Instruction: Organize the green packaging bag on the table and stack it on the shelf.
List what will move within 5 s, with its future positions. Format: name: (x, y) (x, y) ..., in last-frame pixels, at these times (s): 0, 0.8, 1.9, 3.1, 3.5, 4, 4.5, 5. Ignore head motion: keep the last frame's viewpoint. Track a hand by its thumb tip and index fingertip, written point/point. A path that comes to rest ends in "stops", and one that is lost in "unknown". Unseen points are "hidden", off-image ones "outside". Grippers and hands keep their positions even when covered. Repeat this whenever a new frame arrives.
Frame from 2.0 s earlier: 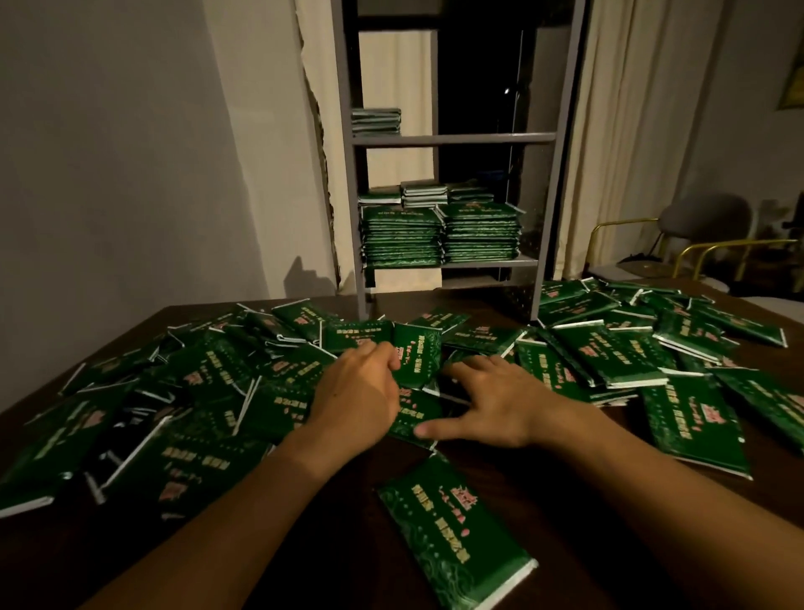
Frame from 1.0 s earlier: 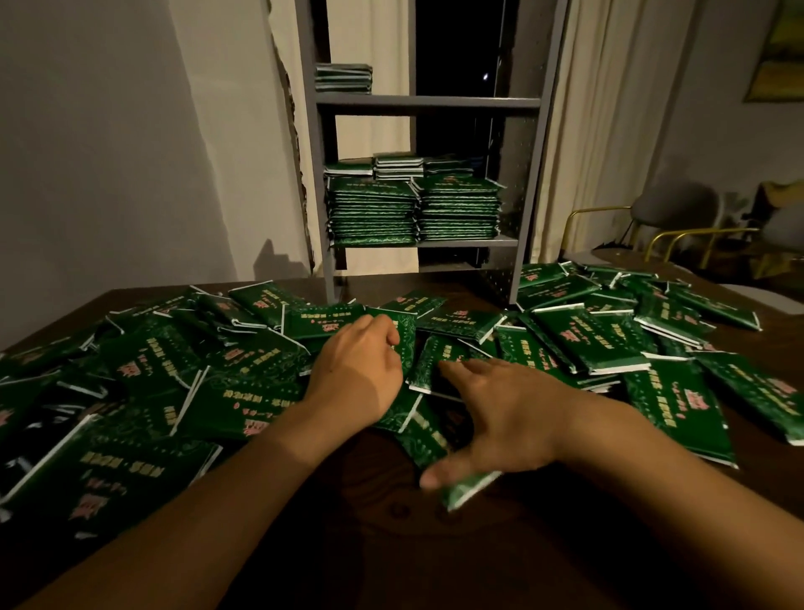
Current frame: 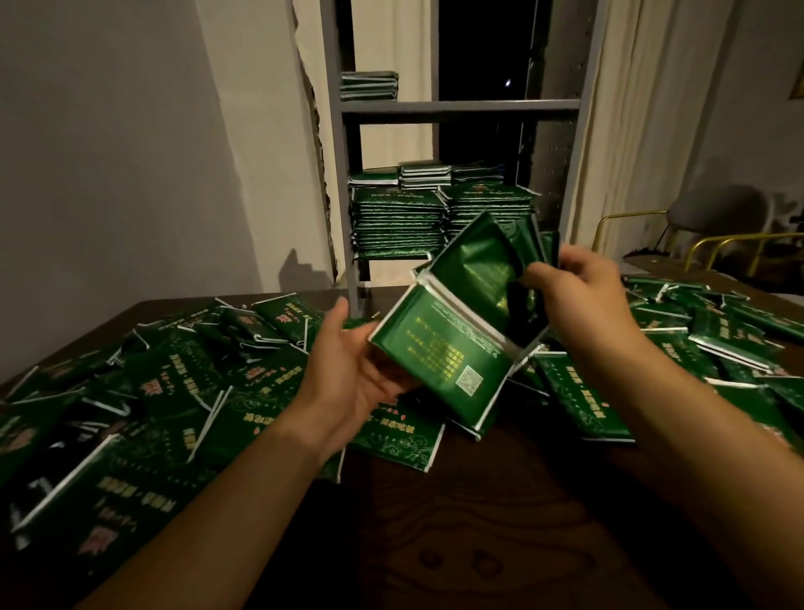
bunch of green packaging bags: (465, 321) (451, 322) (359, 319) (413, 321) (435, 323) (451, 324) (437, 328) (421, 343)
left hand: (350, 298)/(413, 324) (416, 367)/(399, 324) (342, 321)/(340, 306) (401, 323)/(394, 310) (408, 315)/(392, 309) (379, 318)/(399, 316) (395, 332)/(387, 317) (404, 339)/(389, 320)
right hand: (521, 272)/(511, 272) (503, 313)/(521, 291) (423, 413)/(407, 376) (502, 329)/(501, 317) (446, 364)/(447, 354) (473, 351)/(476, 329) (458, 357)/(465, 332) (470, 370)/(466, 305)

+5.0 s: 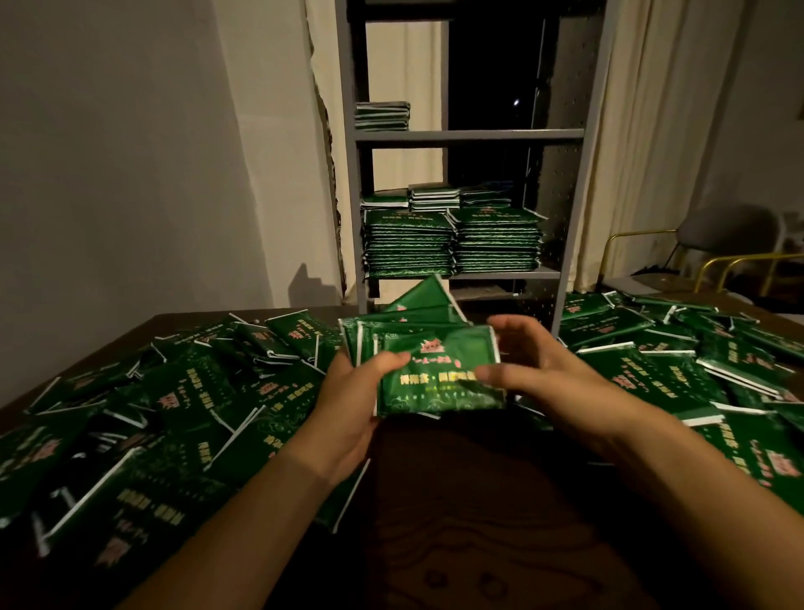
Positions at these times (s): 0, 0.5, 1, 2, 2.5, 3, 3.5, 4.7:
bunch of green packaging bags: (430, 362) (449, 404) (446, 373) (431, 249) (436, 183) (409, 201) stops
left hand: (413, 358)/(398, 339) (411, 405)/(422, 353) (422, 377)/(408, 335) (423, 235)/(410, 247) (370, 218)/(365, 204) (394, 215)/(398, 184) (390, 216)/(389, 200) (196, 311)/(221, 290)
right hand: (477, 391)/(474, 327) (467, 416)/(473, 326) (477, 387)/(478, 339) (477, 276)/(476, 231) (483, 214)/(481, 176) (439, 220)/(433, 191) (424, 218)/(432, 197) (271, 377)/(287, 312)

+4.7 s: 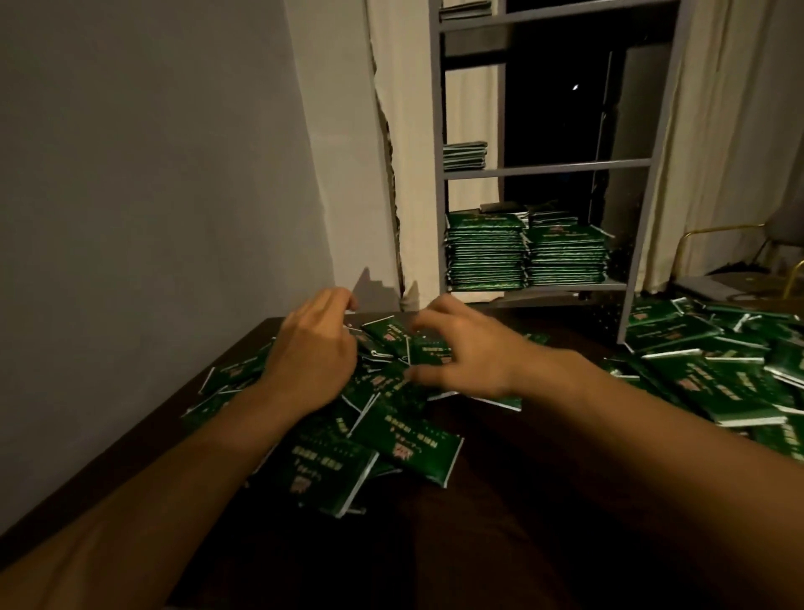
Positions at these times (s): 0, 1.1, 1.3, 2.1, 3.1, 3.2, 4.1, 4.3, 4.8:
bunch of green packaging bags: hidden hidden hidden hidden (518, 382) (514, 378) (533, 338) (518, 348) (505, 347)
loose heap of green packaging bags: (339, 421) (328, 431) (357, 436) (396, 442) (453, 462) stops
left hand: (343, 323)/(358, 308) (320, 386)/(294, 348) (325, 363)/(308, 354) (373, 406)/(342, 360) (523, 400)/(492, 365) (514, 384)/(488, 374) (537, 350)/(532, 355) (511, 368)/(510, 336) (488, 323)/(480, 319)
right hand: (402, 372)/(404, 324) (344, 452)/(346, 392) (392, 441)/(389, 378) (428, 459)/(429, 388) (527, 399)/(530, 358) (517, 397)/(531, 357) (546, 336)/(536, 342) (524, 343)/(534, 345) (535, 367)/(528, 337)

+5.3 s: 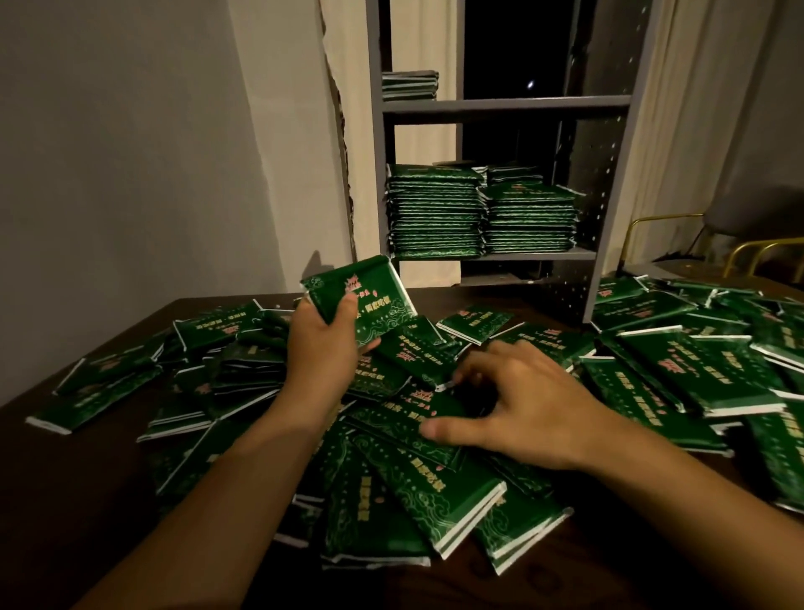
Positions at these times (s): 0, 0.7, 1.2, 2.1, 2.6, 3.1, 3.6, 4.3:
bunch of green packaging bags: (362, 299) (375, 326) (450, 321) (458, 316) (463, 328) (469, 361) (497, 294) (555, 184)
left hand: (346, 290)/(354, 287) (364, 307)/(373, 304) (407, 300)/(427, 298) (421, 298)/(428, 295) (445, 347)/(432, 309) (439, 381)/(442, 334) (466, 292)/(464, 293) (494, 191)/(501, 206)
right hand: (424, 429)/(450, 387) (472, 401)/(448, 377) (504, 330)/(511, 321) (491, 328)/(493, 331) (492, 345)/(495, 311) (498, 372)/(489, 329) (542, 270)/(548, 274) (600, 217)/(605, 167)

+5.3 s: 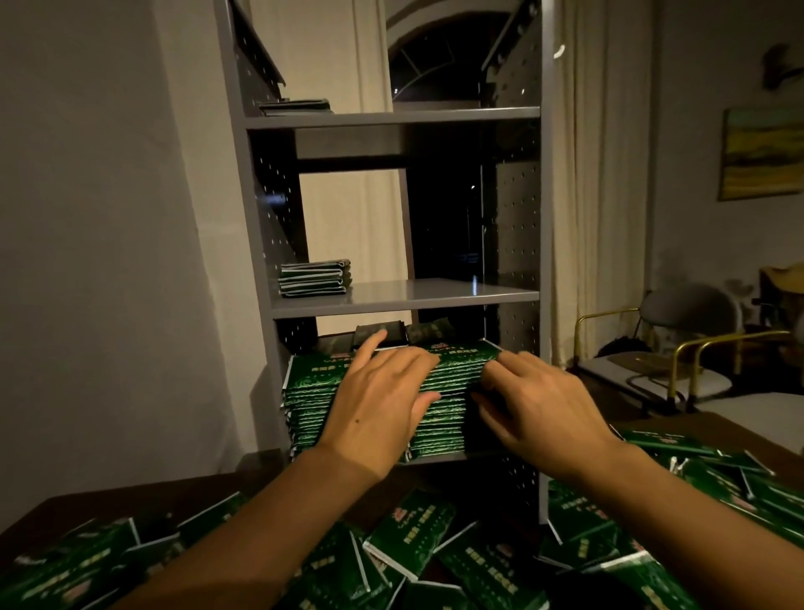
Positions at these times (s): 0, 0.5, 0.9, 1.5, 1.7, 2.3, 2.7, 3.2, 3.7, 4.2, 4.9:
left hand: (435, 395)/(434, 361) (436, 395)/(436, 357) (410, 494)/(416, 494) outside/(328, 603) outside/(329, 591) outside/(285, 591) outside/(289, 593) outside/(283, 606) outside outside/(285, 599) outside/(300, 595)
right hand: (477, 406)/(485, 391) (471, 394)/(480, 385) (486, 435)/(501, 449) outside outside outside outside/(369, 603) outside outside outside outside

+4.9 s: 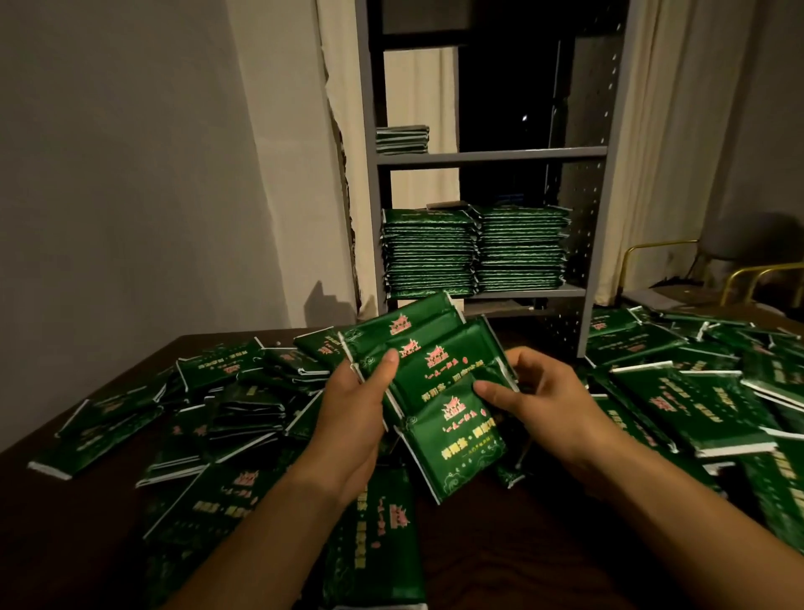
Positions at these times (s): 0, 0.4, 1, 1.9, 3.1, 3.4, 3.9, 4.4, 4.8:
bunch of green packaging bags: (433, 384) (451, 379) (462, 416) (467, 303) (481, 95) (493, 68) (461, 109) (472, 108) (467, 113)
left hand: (399, 352)/(407, 344) (449, 388)/(440, 361) (449, 443)/(461, 378) (437, 310)/(421, 264) (491, 82)/(478, 108) (464, 66)/(456, 77) (466, 152)/(477, 117) (472, 150)/(473, 126) (443, 181)/(459, 151)
right hand: (478, 385)/(480, 376) (460, 385)/(487, 355) (481, 441)/(463, 374) (516, 302)/(513, 256) (510, 130)/(501, 80) (532, 108)/(510, 67) (489, 143)/(471, 114) (493, 135)/(491, 111) (486, 136)/(484, 123)

